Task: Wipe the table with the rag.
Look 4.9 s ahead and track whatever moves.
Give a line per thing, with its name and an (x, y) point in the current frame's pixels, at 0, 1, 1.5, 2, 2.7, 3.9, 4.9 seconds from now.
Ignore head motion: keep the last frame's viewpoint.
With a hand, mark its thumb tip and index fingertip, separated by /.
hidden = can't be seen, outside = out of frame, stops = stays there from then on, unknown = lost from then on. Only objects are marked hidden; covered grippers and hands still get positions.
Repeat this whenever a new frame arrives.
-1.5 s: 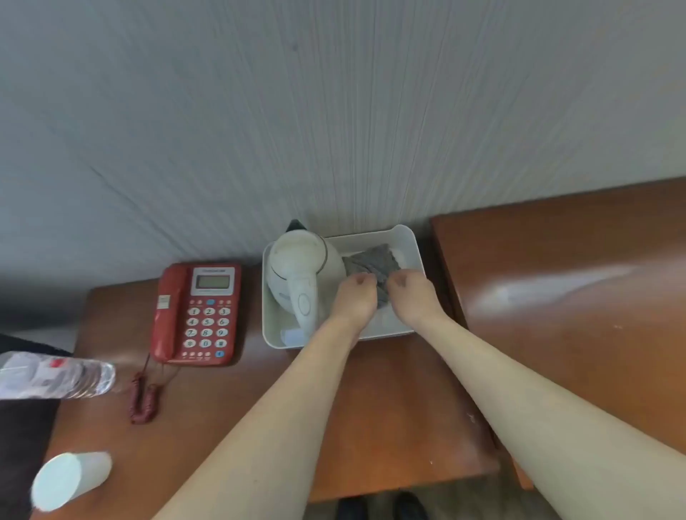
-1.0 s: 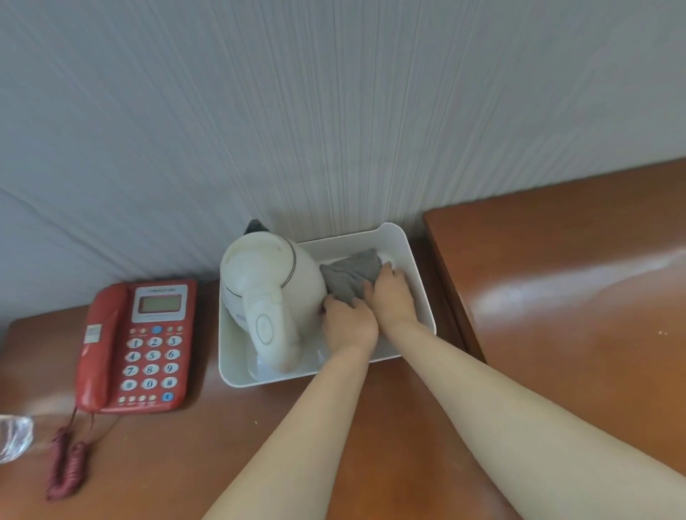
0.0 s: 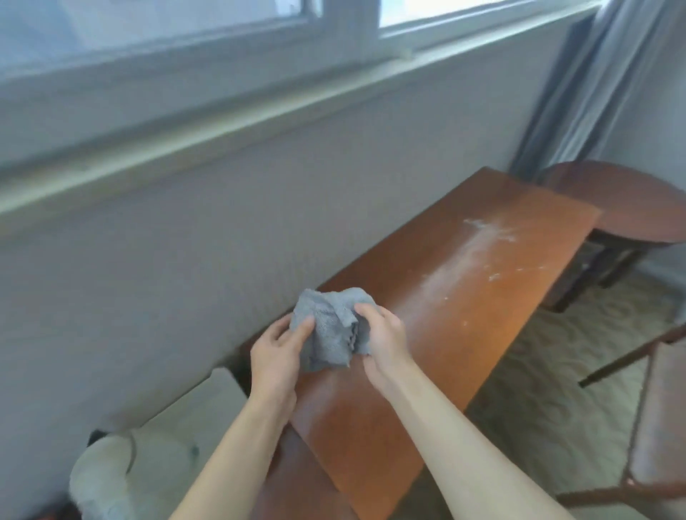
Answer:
gray cloth rag: (333, 326) (540, 180) (530, 183) (521, 184) (471, 216) (543, 229) (474, 242)
left hand: (314, 319)/(307, 316) (524, 169)/(517, 168) (513, 179)/(514, 177) (456, 219)/(448, 210) (446, 231)/(439, 223) (452, 224)/(440, 219) (429, 244)/(422, 236)
right hand: (352, 313)/(349, 314) (547, 167)/(532, 174) (529, 183)/(527, 183) (520, 197)/(510, 189) (452, 220)/(454, 209) (525, 232)/(528, 220) (454, 252)/(455, 233)

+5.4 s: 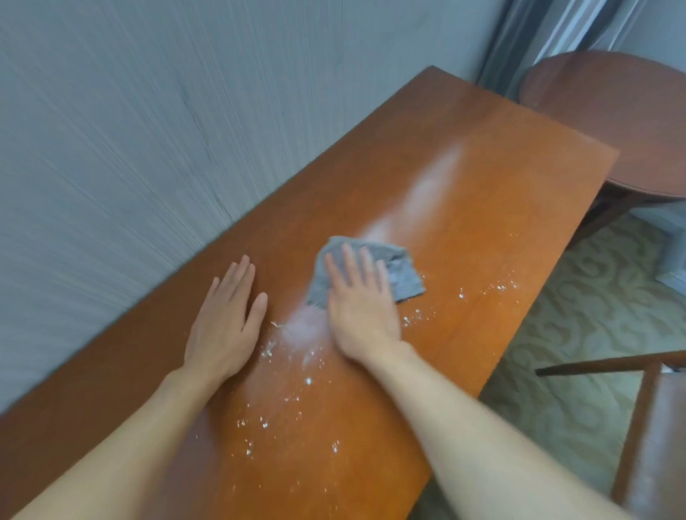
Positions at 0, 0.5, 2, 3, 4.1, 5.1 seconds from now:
gray cloth rag: (367, 271) (400, 273) (453, 246) (296, 301) (379, 387) (178, 404)
left hand: (262, 293)/(250, 264) (259, 292)/(250, 262) (268, 297)/(247, 266) (169, 367)/(173, 325) (101, 486)/(109, 432) (47, 494)/(68, 438)
right hand: (334, 290)/(333, 250) (364, 292)/(372, 249) (418, 253)/(428, 221) (252, 320)/(263, 276) (338, 402)/(349, 351) (127, 443)/(129, 386)

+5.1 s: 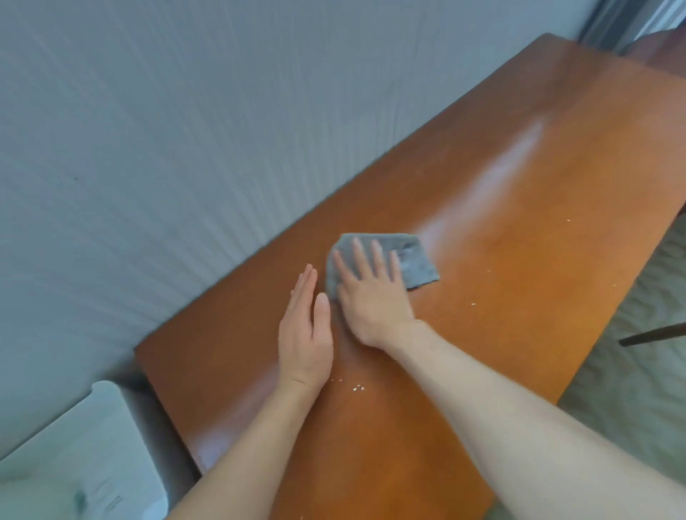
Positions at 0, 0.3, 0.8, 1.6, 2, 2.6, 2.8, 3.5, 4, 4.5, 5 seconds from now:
gray cloth rag: (381, 264) (350, 359) (347, 301) (364, 400) (344, 417) (415, 336) (350, 382) (294, 322) (476, 329) (421, 360) (569, 315)
left hand: (318, 296)/(313, 271) (285, 317)/(297, 300) (282, 325)/(286, 299) (301, 332)/(303, 307) (301, 329)/(302, 307) (327, 371)/(328, 335) (335, 398)/(350, 367) (234, 359)/(222, 326) (375, 327)/(370, 298) (372, 326)/(371, 302) (465, 314)/(459, 279)
right hand: (342, 288)/(340, 249) (315, 402)/(302, 353) (301, 329)/(305, 287) (320, 450)/(324, 388) (308, 469)/(300, 412) (372, 356)/(376, 309) (296, 430)/(293, 368) (263, 348)/(259, 303) (443, 340)/(451, 296) (381, 380)/(376, 329) (557, 332)/(557, 279)

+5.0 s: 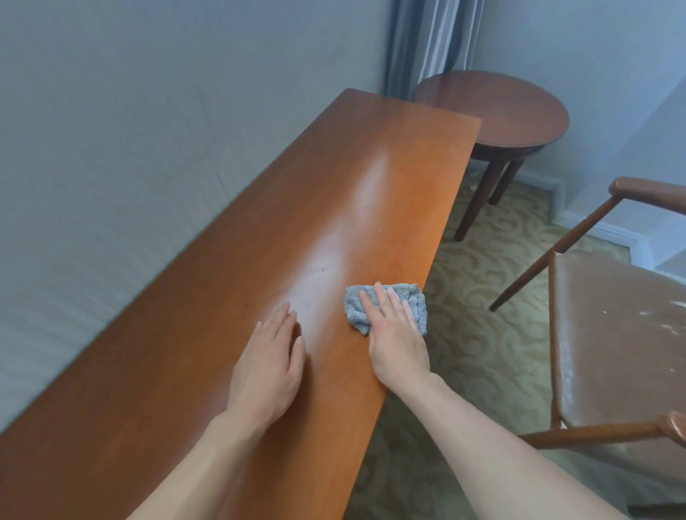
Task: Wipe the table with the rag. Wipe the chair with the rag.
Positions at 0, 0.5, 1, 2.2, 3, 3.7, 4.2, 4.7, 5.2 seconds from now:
gray cloth rag: (386, 308) (397, 240) (422, 210) (552, 196) outside outside outside outside outside
left hand: (298, 335)/(292, 305) (357, 256)/(346, 236) (358, 254)/(348, 237) (546, 158)/(537, 176) outside outside outside outside outside
right hand: (383, 324)/(369, 282) (385, 251)/(373, 221) (417, 230)/(406, 190) (575, 189)/(551, 175) outside outside outside outside outside

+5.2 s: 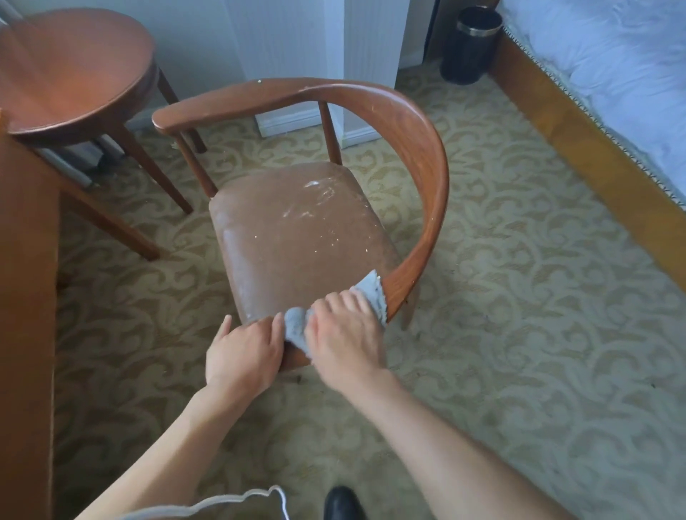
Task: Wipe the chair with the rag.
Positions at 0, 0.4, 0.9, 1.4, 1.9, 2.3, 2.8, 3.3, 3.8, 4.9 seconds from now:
gray cloth rag: (341, 311) (428, 207) (424, 220) (424, 156) (428, 219) (421, 160) (418, 129) (407, 131) (389, 120) (369, 93)
left hand: (269, 321)/(277, 334) (399, 256)/(399, 267) (381, 265)/(389, 275) (389, 262)/(391, 271) (386, 257)/(388, 270) (389, 242)/(393, 264) (413, 156)/(413, 177) (408, 164)/(417, 181) (408, 169)/(416, 184) (380, 114)/(381, 121)
right hand: (315, 315)/(321, 320) (425, 216)/(425, 225) (418, 248)/(410, 251) (423, 163)/(417, 169) (426, 222)/(426, 232) (422, 163)/(411, 170) (416, 148)/(403, 154) (412, 144)/(415, 157) (386, 106)/(388, 125) (378, 91)/(375, 111)

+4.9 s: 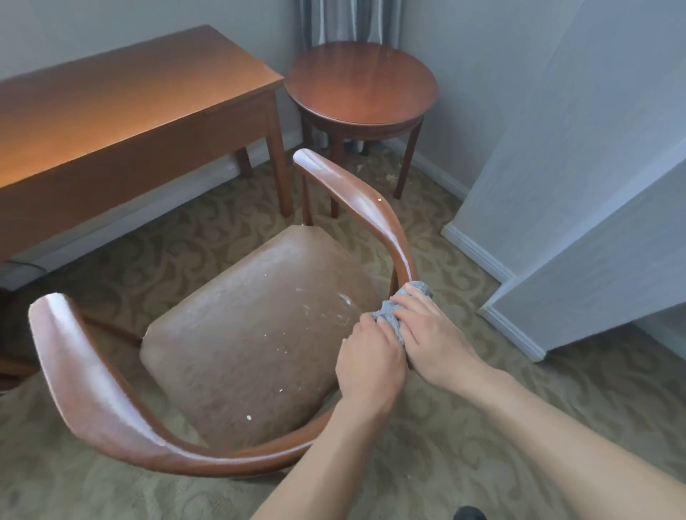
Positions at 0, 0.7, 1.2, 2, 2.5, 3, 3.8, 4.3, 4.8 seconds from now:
gray cloth rag: (401, 307) (378, 239) (381, 240) (309, 173) (301, 168) (360, 202) (401, 273) (400, 281) (390, 365)
left hand: (376, 331)/(381, 337) (385, 288)/(377, 295) (385, 267)/(392, 281) (382, 210)/(351, 223) (381, 211)/(354, 214) (382, 210)/(373, 217) (415, 300)/(411, 319) (402, 321)/(393, 344) (364, 316)/(381, 324)
right hand: (403, 316)/(392, 324) (386, 243)/(371, 207) (391, 251)/(382, 208) (311, 177)/(302, 147) (309, 156)/(318, 159) (368, 190)/(368, 211) (415, 270)/(414, 250) (411, 277)/(403, 282) (372, 375)/(354, 396)

